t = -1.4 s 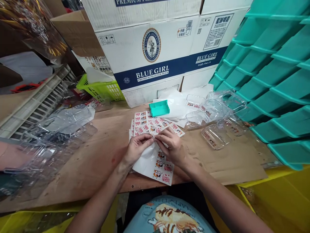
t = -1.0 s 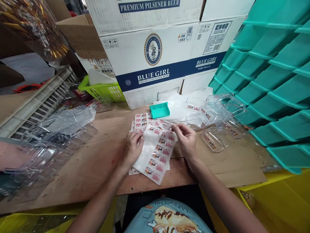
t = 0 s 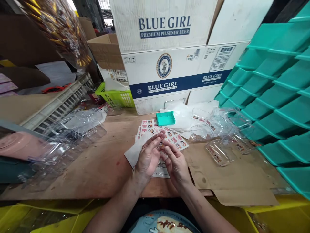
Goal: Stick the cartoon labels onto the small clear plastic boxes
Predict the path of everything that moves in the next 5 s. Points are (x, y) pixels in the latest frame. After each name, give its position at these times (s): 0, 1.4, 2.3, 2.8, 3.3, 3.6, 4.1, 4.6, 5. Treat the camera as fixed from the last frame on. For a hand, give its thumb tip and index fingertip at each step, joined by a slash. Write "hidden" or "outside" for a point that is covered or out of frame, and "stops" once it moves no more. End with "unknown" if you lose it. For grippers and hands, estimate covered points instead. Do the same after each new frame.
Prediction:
partly used cartoon label sheet: (137, 153) (126, 141) (120, 140) (121, 139) (121, 139) (137, 145) (159, 148) (156, 144) (156, 144)
small teal tray: (166, 118) (166, 118) (166, 118) (166, 118) (166, 118) (166, 118) (166, 118) (162, 120) (164, 127)
small clear plastic box: hidden (145, 142) (194, 160) (196, 163) (189, 167) (196, 163) (189, 164) (200, 167) (189, 164)
cartoon label: (162, 140) (169, 118) (219, 130) (220, 135) (215, 136) (224, 135) (214, 136) (230, 138) (213, 134)
left hand: (161, 139)/(161, 135) (131, 133)/(140, 125) (133, 146)/(132, 138) (126, 155)/(133, 144) (136, 135)/(129, 127) (150, 138)/(152, 136) (162, 124)/(163, 124) (162, 128)/(162, 130) (176, 153)/(177, 155)
right hand: (166, 148)/(165, 142) (160, 140)/(167, 127) (190, 155)/(213, 134) (193, 160)/(216, 137) (187, 164)/(211, 139) (195, 161)/(219, 139) (195, 161)/(211, 141) (203, 162)/(223, 140) (187, 162)/(207, 136)

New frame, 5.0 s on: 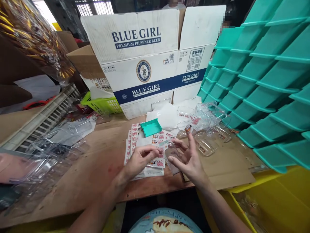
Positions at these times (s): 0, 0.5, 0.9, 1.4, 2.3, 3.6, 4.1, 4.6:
small clear plastic box: (173, 158) (157, 163) (157, 153) (158, 156) (156, 155) stops
cartoon label: (189, 127) (172, 130) (173, 128) (160, 158) (158, 157) (159, 155) stops
left hand: (159, 149)/(162, 151) (152, 149)/(161, 155) (150, 149)/(160, 150) (149, 147)/(157, 148) (148, 146)/(158, 148) (154, 150)/(158, 149) (155, 150)/(156, 149) (154, 151)/(155, 150)
right hand: (169, 156)/(187, 130) (169, 178)/(173, 134) (175, 152)/(174, 135) (176, 171)/(166, 162) (170, 167)/(164, 160) (165, 164)/(161, 158) (163, 155)/(164, 160) (163, 153)/(164, 158)

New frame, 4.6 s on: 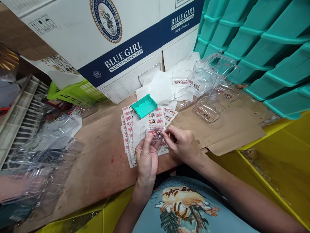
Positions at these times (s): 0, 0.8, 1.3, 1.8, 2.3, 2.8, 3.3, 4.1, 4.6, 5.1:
partly used cartoon label sheet: (148, 127) (148, 127) (149, 129) (145, 130) (147, 130) (147, 130) (142, 132) (146, 131) (156, 142) (154, 152)
small clear plastic box: (154, 137) (175, 121) (213, 104) stops
cartoon label: (156, 136) (175, 125) (195, 112) (214, 100) stops
cartoon label: hidden hidden hidden hidden hidden hidden hidden hidden (138, 125) (137, 132)
left hand: (152, 134)/(153, 132) (169, 125)/(176, 123) (139, 142)/(131, 133) (139, 148)/(144, 150) (146, 147)/(150, 146) (151, 147)/(153, 145) (133, 146)/(134, 149) (132, 146)/(133, 141) (136, 137)/(135, 135) (138, 139)/(138, 136)
right hand: (163, 134)/(165, 138) (189, 120)/(184, 107) (203, 110)/(211, 91) (163, 143)/(154, 142) (153, 147)/(149, 145) (155, 142)/(154, 145) (162, 140)/(152, 135) (144, 126)/(146, 110) (157, 124)/(152, 112) (142, 133)/(138, 129)

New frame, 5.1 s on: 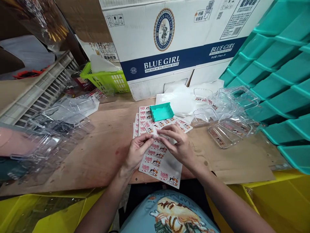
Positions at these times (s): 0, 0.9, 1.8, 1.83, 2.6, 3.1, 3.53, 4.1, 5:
partly used cartoon label sheet: (162, 159) (162, 160) (157, 159) (157, 159) (128, 139) stops
small clear plastic box: hidden hidden hidden hidden hidden hidden (141, 134) (163, 127) (165, 137)
cartoon label: (156, 134) (162, 131) (174, 125) (172, 127) (182, 125) (168, 117) (148, 107) (180, 100) (178, 135)
left hand: (155, 140)/(155, 138) (159, 138)/(157, 135) (164, 127)/(176, 137) (164, 125)/(180, 139) (111, 129)/(100, 115) (111, 129)/(99, 108) (143, 146)/(131, 120) (134, 142)/(125, 112) (167, 139)/(168, 131)
right hand: (161, 137)/(157, 131) (166, 132)/(165, 131) (180, 127)/(176, 125) (177, 130)/(173, 127) (188, 133)/(188, 125) (167, 145)/(172, 122) (133, 138)/(149, 112) (163, 129)/(182, 105) (213, 174)/(185, 135)

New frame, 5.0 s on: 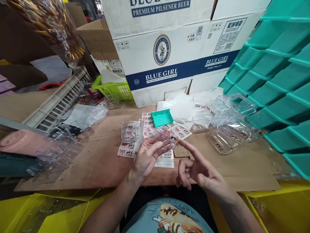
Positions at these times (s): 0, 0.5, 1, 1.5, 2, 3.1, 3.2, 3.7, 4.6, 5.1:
small clear plastic box: (162, 140) (167, 142) (167, 141) (167, 142) (167, 143) (189, 137) (180, 138) (179, 150) (193, 148) (191, 153)
cartoon label: (173, 138) (170, 144) (169, 143) (169, 143) (170, 142) (189, 137) (181, 139) (178, 151) (191, 149) (189, 154)
left hand: (163, 142)/(165, 135) (170, 148)/(171, 140) (170, 147)/(171, 141) (169, 147)/(168, 140) (165, 141)/(167, 139) (189, 143)/(191, 138) (188, 141)/(191, 139) (176, 139)/(182, 142) (188, 163)/(193, 158) (183, 162)/(185, 159)
right hand: (201, 173)/(181, 139) (198, 172)/(179, 147) (196, 168)/(178, 146) (190, 165)/(177, 145) (179, 163)/(176, 144) (198, 140)/(199, 123) (188, 146)/(188, 130) (188, 149)/(184, 136) (182, 163)/(201, 133) (179, 164)/(203, 139)

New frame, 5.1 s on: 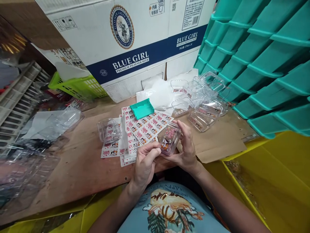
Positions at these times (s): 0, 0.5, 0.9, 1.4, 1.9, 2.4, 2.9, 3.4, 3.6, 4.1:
small clear plastic box: (170, 138) (169, 138) (169, 139) (158, 131) (157, 132) (152, 135) (152, 135) (162, 140) (163, 139) (156, 139)
cartoon label: (168, 140) (167, 140) (167, 141) (162, 131) (163, 132) (162, 135) (162, 134) (170, 129) (171, 128) (165, 138)
left hand: (163, 149)/(164, 146) (157, 144)/(162, 144) (162, 145)/(166, 147) (162, 145)/(165, 141) (161, 147)/(166, 143) (161, 145)/(165, 141) stops
right hand: (161, 151)/(178, 122) (159, 151)/(180, 122) (158, 151)/(178, 123) (164, 145)/(168, 131) (165, 142)/(162, 143) (168, 137)/(165, 138) (167, 137)/(165, 139) (172, 129)/(175, 130) (172, 124)/(176, 125) (168, 136)/(168, 139)

